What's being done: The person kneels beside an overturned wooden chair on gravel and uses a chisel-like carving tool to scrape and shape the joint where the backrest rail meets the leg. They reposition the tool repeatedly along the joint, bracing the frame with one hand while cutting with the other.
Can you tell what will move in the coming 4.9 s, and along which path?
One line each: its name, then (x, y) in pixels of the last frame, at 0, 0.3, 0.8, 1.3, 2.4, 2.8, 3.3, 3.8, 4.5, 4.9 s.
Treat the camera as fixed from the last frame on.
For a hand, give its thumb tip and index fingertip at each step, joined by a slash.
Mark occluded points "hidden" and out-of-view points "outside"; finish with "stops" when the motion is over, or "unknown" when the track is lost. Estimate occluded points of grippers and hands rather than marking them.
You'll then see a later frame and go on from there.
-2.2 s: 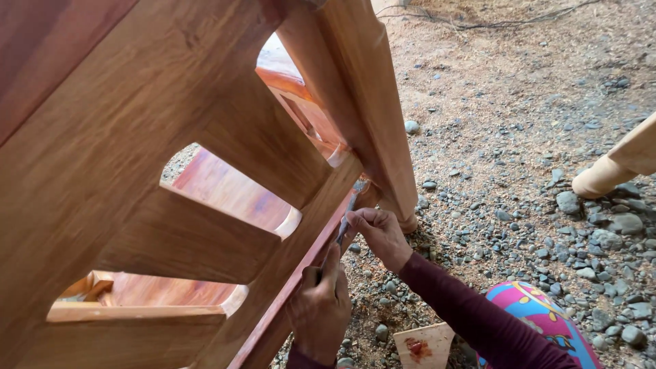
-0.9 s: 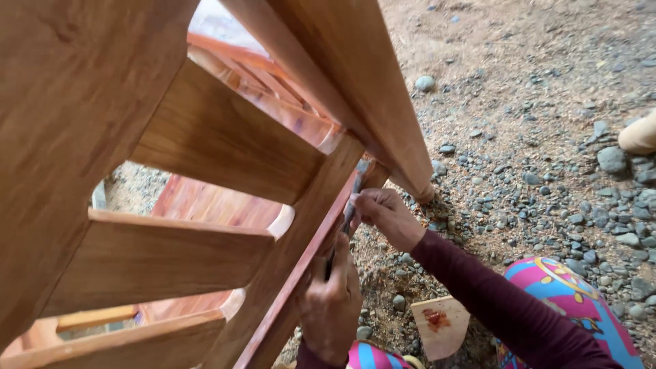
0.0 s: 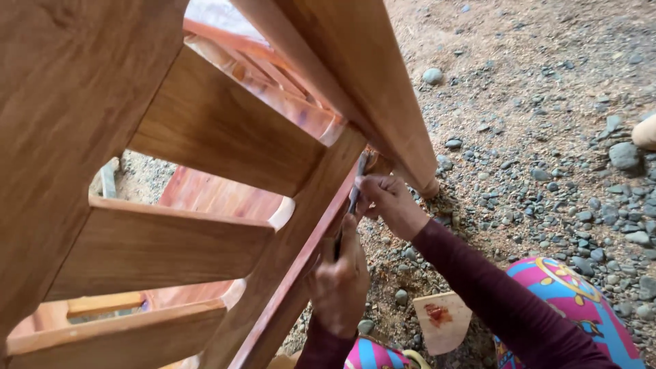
black-handled metal chisel: (351, 210) (349, 207) (348, 213) (351, 201) (342, 278) (318, 270) (378, 227) (396, 198) (401, 186) (404, 187)
left hand: (358, 246)/(346, 214) (356, 238)/(345, 207) (353, 249)/(342, 216) (354, 241)/(345, 209) (343, 296)/(335, 273) (311, 294)/(307, 268) (382, 253)/(370, 231) (411, 223)/(389, 206) (421, 200)/(397, 186) (418, 199)/(396, 182)
right hand: (361, 183)/(360, 207) (361, 181)/(361, 205) (360, 183)/(358, 207) (362, 177)/(362, 201) (378, 202)/(364, 163) (372, 235)/(375, 221) (368, 200)/(366, 210) (389, 183)/(375, 199) (389, 178)/(380, 195) (390, 177)/(380, 193)

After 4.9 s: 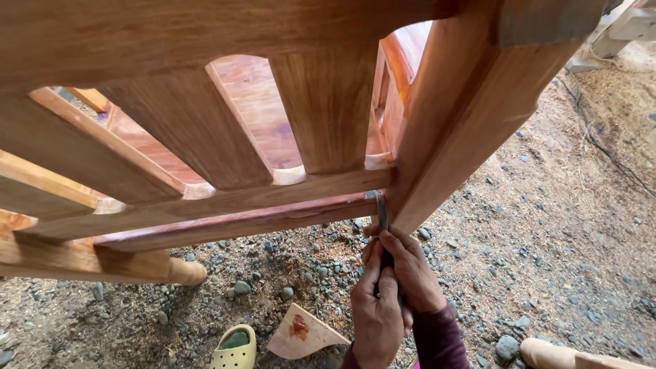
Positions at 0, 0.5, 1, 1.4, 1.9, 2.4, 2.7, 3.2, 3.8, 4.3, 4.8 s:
black-handled metal chisel: (386, 249) (390, 248) (387, 251) (388, 245) (389, 254) (393, 253) (393, 254) (400, 251) (395, 252) stops
left hand: (387, 268)/(385, 239) (388, 263)/(388, 234) (387, 265)/(383, 232) (385, 259)/(381, 228) (390, 272)/(382, 238) (393, 269)/(388, 234) (391, 271)/(387, 238) (401, 269)/(395, 238) (395, 269)/(390, 235) (391, 269)/(391, 239) (391, 264)/(392, 234)
right hand: (385, 232)/(366, 232) (389, 230)/(368, 231) (391, 236)/(373, 237) (393, 232)/(377, 233) (393, 236)/(378, 238) (395, 234)/(379, 237) (395, 240)/(380, 241) (401, 238)/(386, 242) (394, 238)/(379, 238) (395, 237)/(381, 239) (395, 233)/(380, 235)

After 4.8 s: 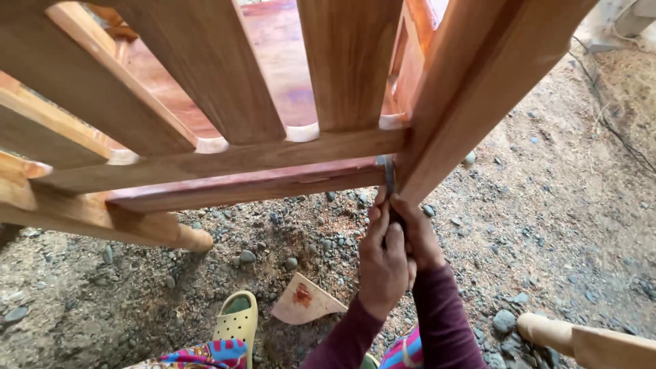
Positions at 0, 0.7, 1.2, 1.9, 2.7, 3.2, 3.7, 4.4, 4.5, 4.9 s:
black-handled metal chisel: (395, 212) (391, 207) (391, 208) (395, 209) (389, 213) (391, 209) (389, 206) (383, 204) (382, 207) (364, 207)
left hand: (393, 225)/(395, 198) (388, 221)/(388, 196) (389, 219)/(396, 200) (392, 223)/(405, 207) (384, 214)/(388, 187) (386, 204)/(394, 192) (383, 206)/(396, 202) (378, 198)/(392, 195) (378, 204)/(389, 204) (361, 237)/(360, 208)
right hand: (398, 198)/(383, 201) (396, 196)/(379, 203) (397, 198)/(385, 205) (400, 197)/(384, 199) (391, 192)/(377, 193) (393, 183)/(380, 184) (391, 184)/(380, 189) (387, 175)/(378, 184) (385, 180)/(372, 182) (373, 196)/(357, 193)

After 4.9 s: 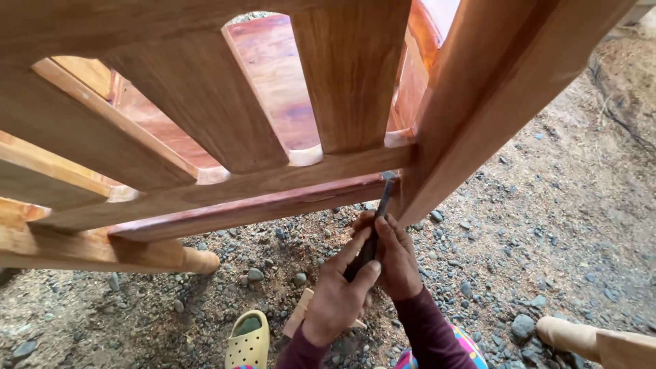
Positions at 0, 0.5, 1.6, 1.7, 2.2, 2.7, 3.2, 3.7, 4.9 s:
black-handled metal chisel: (373, 232) (358, 206) (340, 190) (337, 190) (331, 188) (318, 200) (311, 205) (339, 239) (338, 214)
left hand: (373, 264)/(369, 232) (342, 234)/(354, 209) (324, 210)/(332, 190) (319, 211)/(329, 189) (322, 202)/(330, 187) (305, 224)/(312, 198) (300, 226)/(302, 195) (330, 254)/(338, 229) (324, 231)/(340, 215)
right hand: (381, 220)/(364, 217) (369, 204)/(352, 204) (350, 189)/(342, 203) (350, 189)/(339, 204) (355, 191)/(343, 196) (348, 212)/(344, 209) (372, 231)/(386, 222) (444, 215)/(453, 213) (373, 200)/(472, 184)

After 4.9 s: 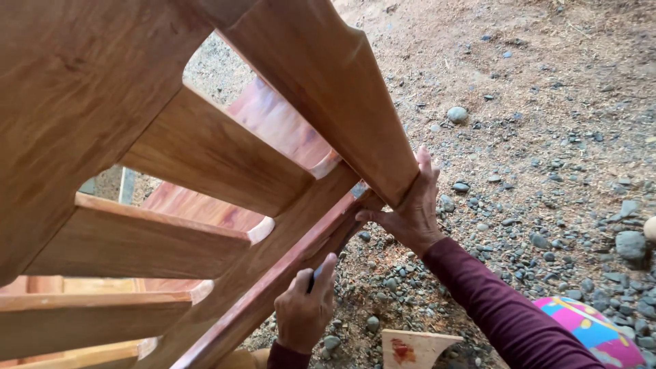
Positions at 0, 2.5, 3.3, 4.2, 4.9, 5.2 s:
black-handled metal chisel: (333, 256) (321, 253) (324, 240) (331, 251) (328, 245) (325, 241)
left hand: (333, 279)/(333, 257) (318, 271)/(312, 262) (324, 262)/(319, 249) (328, 273)/(320, 261) (327, 261)/(321, 253) (324, 261)/(314, 250)
right hand: (358, 222)/(421, 152) (351, 223)/(412, 161) (364, 206)/(402, 171) (361, 218)/(411, 165) (360, 206)/(401, 174) (370, 206)/(403, 181)

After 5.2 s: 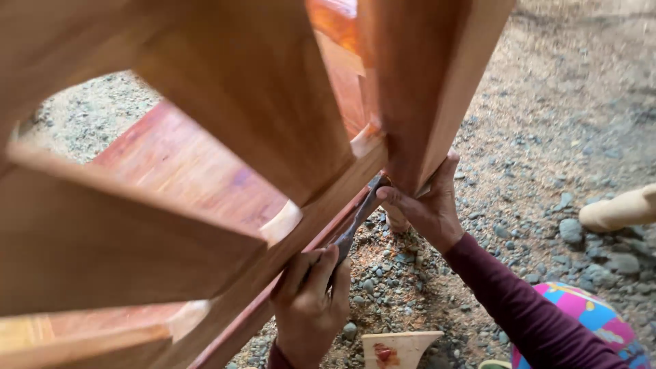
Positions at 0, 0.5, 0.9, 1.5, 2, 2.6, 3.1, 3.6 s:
black-handled metal chisel: (346, 236) (345, 257) (348, 248) (345, 233) (339, 233) (332, 249) (337, 234) (343, 229)
left hand: (346, 260)/(335, 247) (345, 282)/(337, 274) (346, 272)/(343, 257) (349, 261)/(344, 243) (334, 262)/(332, 243) (333, 272)/(328, 259) (340, 260)/(333, 249) (344, 255)/(338, 238)
right hand: (381, 194)/(415, 163) (375, 204)/(427, 148) (376, 204)/(429, 142) (382, 185)/(394, 151) (374, 187)/(412, 145) (368, 194)/(375, 166) (373, 186)/(416, 141) (376, 182)/(415, 142)

